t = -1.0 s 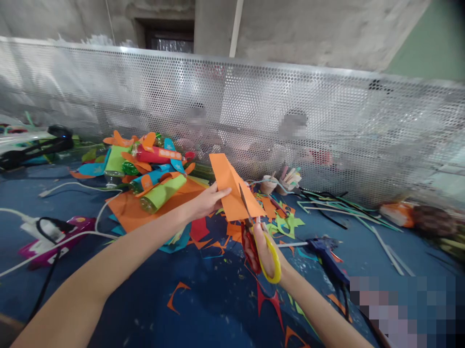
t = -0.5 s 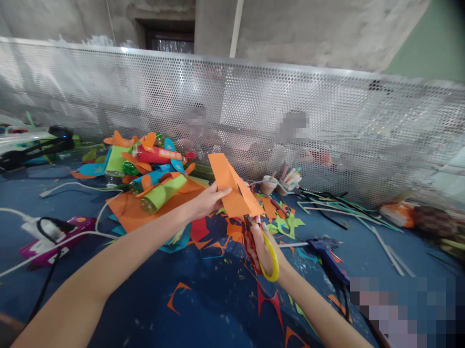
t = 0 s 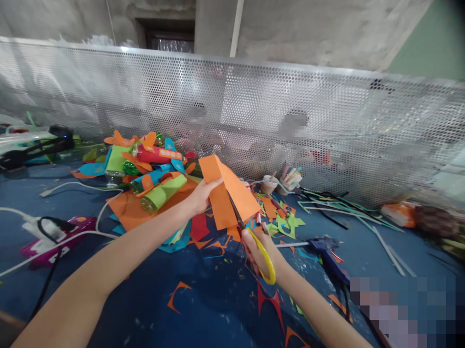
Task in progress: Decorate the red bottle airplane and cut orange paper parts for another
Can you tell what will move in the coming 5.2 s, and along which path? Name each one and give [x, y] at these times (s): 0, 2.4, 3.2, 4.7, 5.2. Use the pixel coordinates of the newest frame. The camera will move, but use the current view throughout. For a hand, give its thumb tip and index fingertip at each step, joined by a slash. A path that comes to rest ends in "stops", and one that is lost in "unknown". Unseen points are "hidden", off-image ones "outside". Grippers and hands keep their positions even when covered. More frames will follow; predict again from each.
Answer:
orange paper sheet: [229, 191] [243, 195] [245, 206] stops
left hand: [225, 179]/[226, 175] [230, 187]/[236, 185] [232, 193]/[240, 193] stops

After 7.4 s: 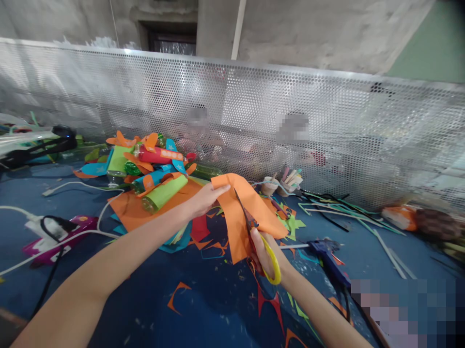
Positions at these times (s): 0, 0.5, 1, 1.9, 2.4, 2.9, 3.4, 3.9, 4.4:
orange paper sheet: [247, 210] [247, 210] [245, 211] [251, 207] [249, 208] [250, 209] [251, 210] [259, 212] [259, 213]
yellow and red scissors: [257, 238] [256, 238] [254, 238] [253, 238] [255, 237] [255, 238] [250, 244] stops
left hand: [233, 187]/[236, 184] [233, 187]/[236, 182] [230, 184]/[232, 184] [238, 199]/[242, 189] [237, 200]/[241, 190] [231, 199]/[237, 182] [224, 204]/[234, 189] [220, 207]/[234, 189] [220, 207]/[235, 189]

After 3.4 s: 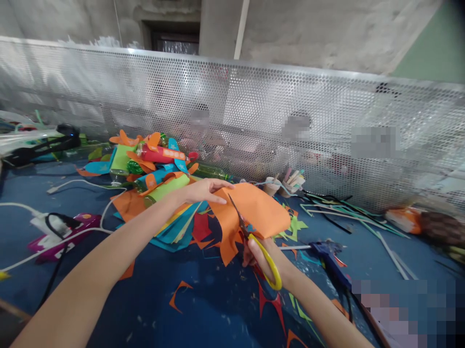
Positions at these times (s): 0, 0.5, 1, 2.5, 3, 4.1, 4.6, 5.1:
orange paper sheet: [253, 210] [261, 213] [261, 214] [259, 207] [264, 211] [262, 211] [258, 211] [259, 210]
left hand: [226, 204]/[236, 189] [222, 206]/[237, 189] [222, 207]/[237, 189] [222, 209]/[239, 190] [221, 212]/[241, 193] [224, 218]/[244, 196] [224, 219]/[244, 199] [225, 221]/[246, 200]
right hand: [245, 238]/[245, 261] [246, 240]/[247, 271] [246, 238]/[249, 273] [241, 239]/[235, 248] [242, 243]/[246, 268] [238, 243]/[234, 222] [237, 241]/[231, 241] unknown

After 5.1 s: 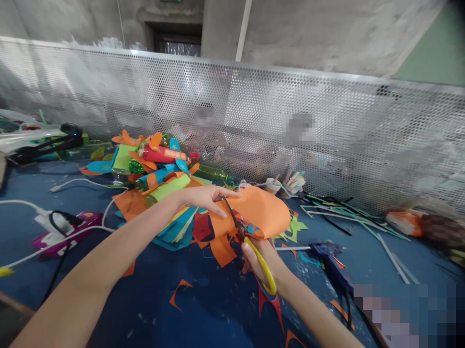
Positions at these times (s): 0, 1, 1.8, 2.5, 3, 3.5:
orange paper sheet: [259, 211] [229, 192] [219, 178] [255, 195] [268, 211] [293, 210]
orange paper strip: hidden [210, 229] [270, 212] [286, 211] hidden hidden
left hand: [225, 221]/[246, 200] [207, 187]/[211, 181] [205, 173]/[209, 164] [238, 185]/[242, 165] [233, 189]/[231, 186] [254, 199]/[245, 184]

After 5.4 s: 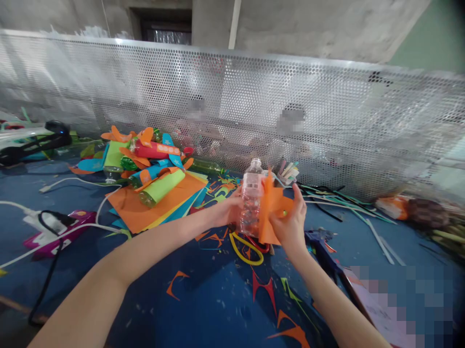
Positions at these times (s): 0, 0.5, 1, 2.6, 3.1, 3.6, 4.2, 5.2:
orange paper sheet: [273, 208] [279, 190] [283, 210] [270, 213] [246, 202] [254, 194] [278, 196] [275, 193]
clear plastic bottle: [251, 200] [254, 195] [257, 207] [258, 205] [259, 207] [271, 199] [281, 196] [280, 193]
left hand: [249, 206]/[256, 193] [258, 195]/[260, 187] [263, 203]/[262, 187] [242, 193]/[251, 188] [248, 195]/[253, 180] [249, 177]/[232, 158] [273, 222]/[274, 203] [267, 223]/[264, 184]
right hand: [269, 204]/[294, 188] [268, 204]/[270, 189] [283, 191]/[276, 185] [288, 198]/[257, 194] [264, 207]/[261, 195] [274, 202]/[276, 191] [276, 202]/[281, 191] [281, 196]/[276, 188]

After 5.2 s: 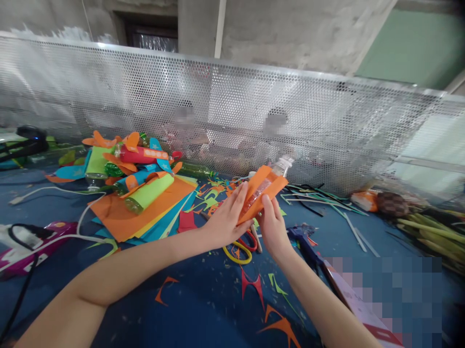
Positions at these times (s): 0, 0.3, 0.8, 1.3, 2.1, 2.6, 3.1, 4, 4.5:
orange paper sheet: [259, 193] [259, 192] [245, 204] [219, 216] [197, 253] [195, 251] [197, 250] [195, 256] [195, 223]
clear plastic bottle: [261, 192] [261, 192] [249, 201] [225, 214] [200, 246] [196, 246] [198, 247] [196, 252] [202, 216]
left hand: [253, 222]/[248, 185] [250, 221]/[250, 189] [235, 225]/[241, 198] [216, 217]/[225, 202] [191, 257]/[208, 238] [181, 253]/[189, 241] [181, 254]/[189, 245] [177, 263]/[185, 250] [179, 235]/[189, 223]
right hand: [264, 196]/[260, 188] [262, 197]/[257, 194] [243, 204]/[242, 203] [247, 203]/[262, 190] [211, 242]/[209, 245] [213, 240]/[213, 244] [213, 252]/[211, 242] [211, 253]/[207, 246] [223, 226]/[218, 216]

